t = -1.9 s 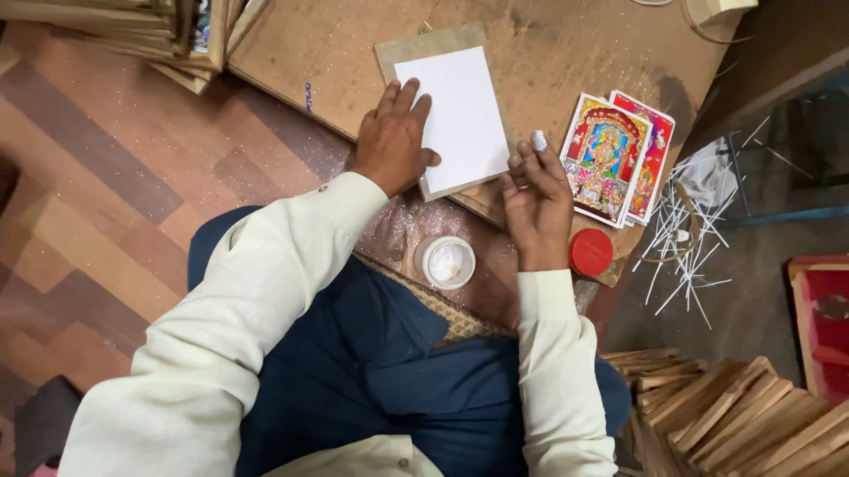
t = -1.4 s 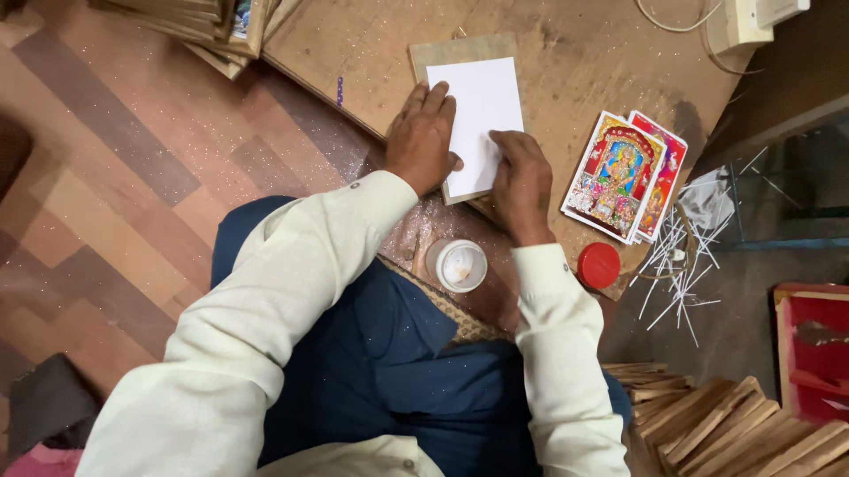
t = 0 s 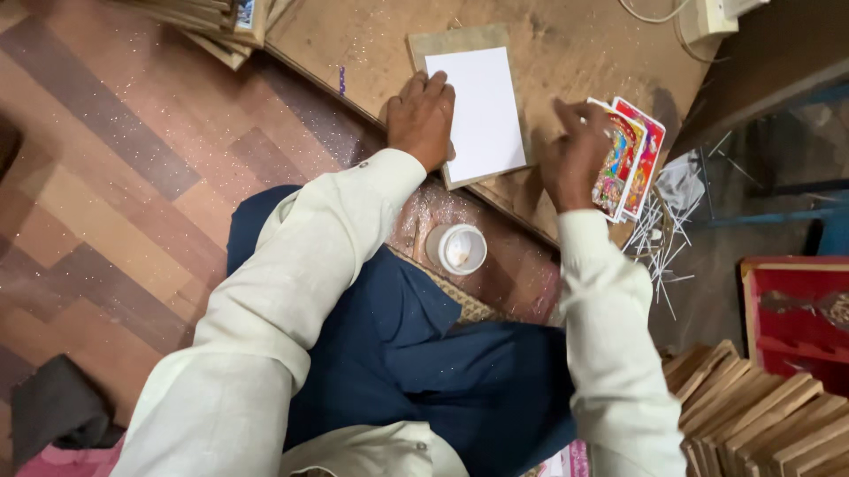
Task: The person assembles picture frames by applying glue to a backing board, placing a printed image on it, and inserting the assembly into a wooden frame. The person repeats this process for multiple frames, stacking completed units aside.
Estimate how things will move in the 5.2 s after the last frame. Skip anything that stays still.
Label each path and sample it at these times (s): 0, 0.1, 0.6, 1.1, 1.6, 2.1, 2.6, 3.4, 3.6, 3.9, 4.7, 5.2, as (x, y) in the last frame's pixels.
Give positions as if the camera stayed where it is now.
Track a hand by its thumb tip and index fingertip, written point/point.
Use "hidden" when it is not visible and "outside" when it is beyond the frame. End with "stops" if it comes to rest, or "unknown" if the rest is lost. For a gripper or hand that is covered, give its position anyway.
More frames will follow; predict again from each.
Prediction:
printed deity picture with white back: (475, 114) (477, 113) (483, 132) (480, 124) (477, 115) (475, 111) (475, 106) (470, 120) stops
left hand: (446, 151)/(447, 93) (446, 151)/(447, 98) (447, 155)/(441, 111) unknown
right hand: (534, 139)/(539, 115) (529, 173)/(534, 147) (471, 290)/(460, 250) (471, 266)/(466, 245) (493, 266)/(480, 238) (474, 146)/(460, 124) (460, 146)/(453, 126) (498, 69)/(497, 53) (491, 74)/(489, 55) (462, 83)/(459, 63) (461, 146)/(455, 124) (478, 191)/(470, 174)

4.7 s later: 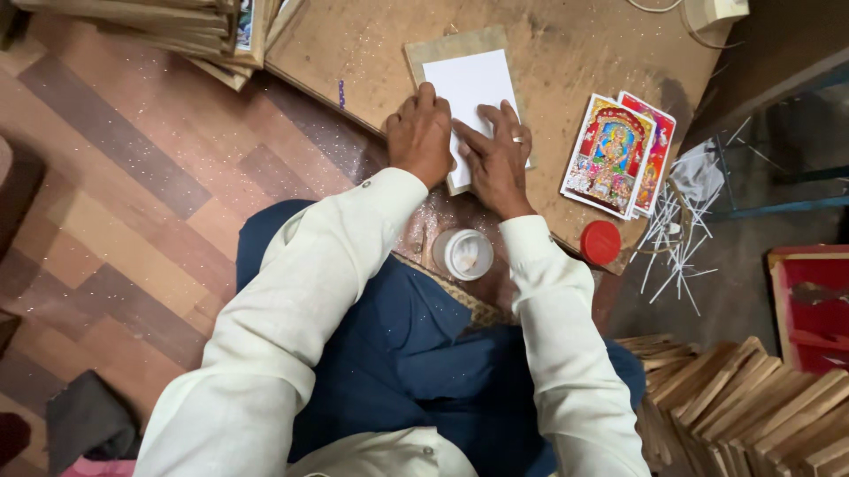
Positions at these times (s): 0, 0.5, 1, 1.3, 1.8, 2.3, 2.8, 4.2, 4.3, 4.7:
printed deity picture with white back: (475, 115) (476, 118) (476, 118) (475, 120) (477, 118) (470, 133) (558, 123) (476, 106) (473, 113) (468, 120)
left hand: (445, 155)/(441, 115) (445, 153)/(439, 115) (442, 150)/(439, 117) (442, 153)/(438, 117) (441, 150)/(437, 116) (438, 151)/(431, 122) (442, 166)/(434, 170) (369, 22)/(363, 19) (375, 25)/(369, 18) (423, 67)/(422, 56)
right hand: (465, 150)/(457, 128) (484, 195)/(475, 178) (514, 193)/(501, 171) (525, 184)/(520, 168) (560, 179)/(558, 143) (475, 195)/(482, 165) (604, 184)/(664, 172) (515, 154)/(532, 142) (508, 154)/(522, 143) (498, 166)/(544, 155)

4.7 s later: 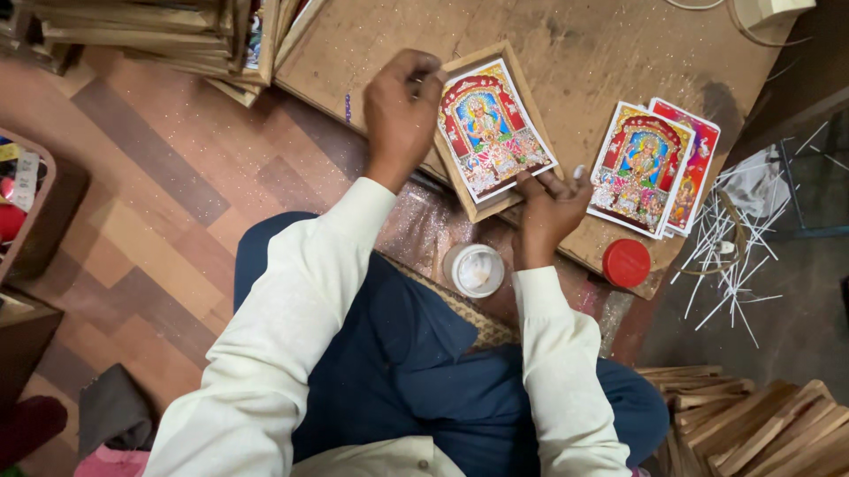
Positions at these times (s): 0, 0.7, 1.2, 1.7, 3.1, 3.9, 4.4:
left hand: (437, 78)/(437, 67) (468, 161)/(478, 146) (476, 179)/(483, 148) (484, 188)/(502, 150) (505, 143)/(503, 78) (475, 151)/(468, 107) (444, 127)/(447, 117)
right hand: (522, 177)/(573, 165) (515, 176)/(593, 163) (554, 189)/(614, 168) (533, 204)/(585, 157) (476, 205)/(553, 144) (474, 182)/(549, 121) (480, 135)/(536, 80)

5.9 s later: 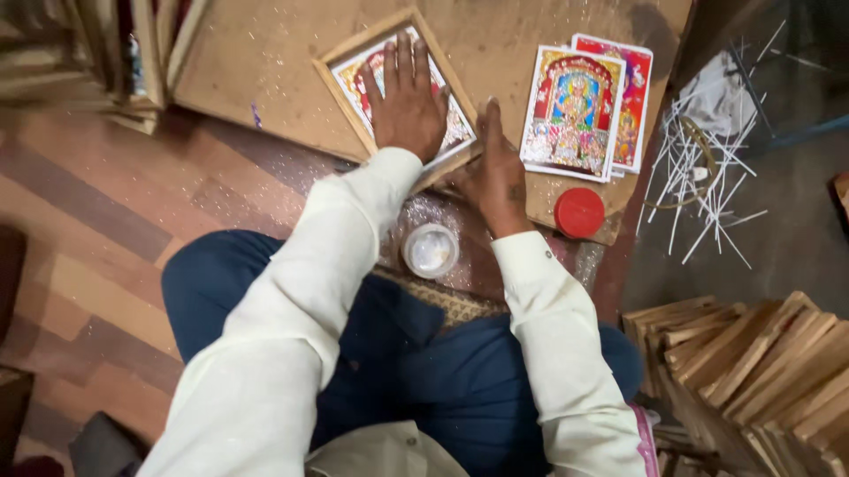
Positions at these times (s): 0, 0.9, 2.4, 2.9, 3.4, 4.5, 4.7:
left hand: (444, 89)/(418, 43) (407, 180)/(432, 65) (438, 71)/(369, 44) (444, 79)/(377, 36) (449, 118)/(387, 91) (450, 121)/(424, 41) (394, 151)/(392, 34)
right hand: (444, 177)/(498, 101) (450, 174)/(483, 101) (438, 168)/(484, 99) (435, 168)/(483, 102) (457, 142)/(483, 95) (432, 163)/(480, 91) (429, 167)/(479, 96)

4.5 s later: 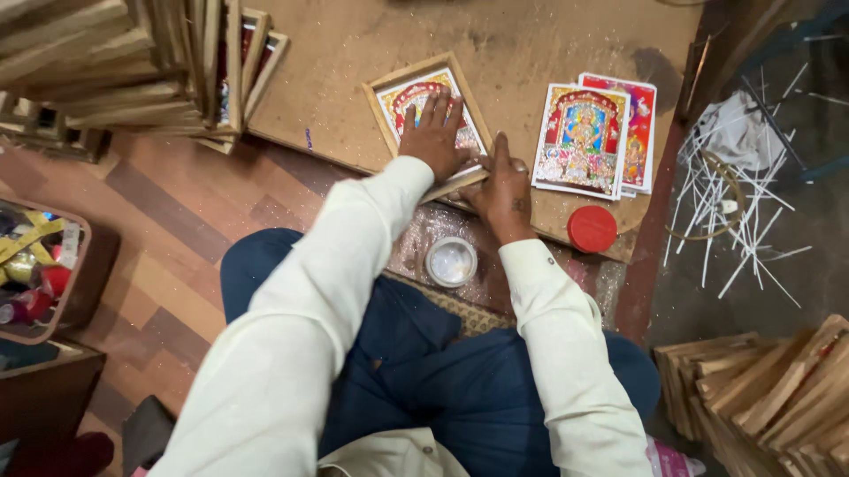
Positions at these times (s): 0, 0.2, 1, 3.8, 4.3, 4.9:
wooden frame with mottled backing board: (428, 127) (430, 127) (428, 126) hidden hidden outside
left hand: (476, 155)/(455, 90) (426, 182)/(427, 85) (424, 175)/(427, 151) (414, 37)/(406, 30) (447, 213)/(472, 182) (458, 172)/(458, 152)
right hand: (459, 193)/(503, 130) (457, 196)/(502, 134) (452, 190)/(497, 129) (542, 194)/(597, 127) (554, 187)/(601, 138) (585, 159)/(607, 137)

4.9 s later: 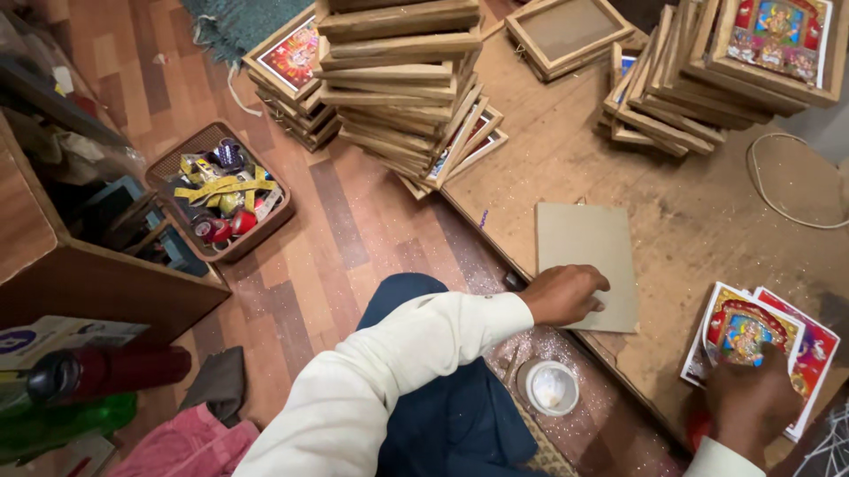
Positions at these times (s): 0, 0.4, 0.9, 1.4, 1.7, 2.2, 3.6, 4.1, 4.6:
printed deity picture with white back: (746, 339) (747, 335) (605, 281) (590, 277) (599, 279) stops
left hand: (598, 309)/(605, 291) (600, 263)/(597, 243) (567, 288)/(583, 253) (560, 300)/(577, 262) (568, 293)/(584, 266) (571, 291)/(575, 288) (580, 307)/(583, 297) (572, 286)/(577, 285) (571, 278)/(573, 266)
right hand: (724, 361)/(760, 353) (714, 341)/(766, 315) (651, 330)/(696, 321) (624, 316)/(629, 297) (623, 308)/(611, 280) (638, 310)/(620, 281) (637, 261)/(611, 235) (650, 291)/(634, 251) (580, 316)/(571, 291)

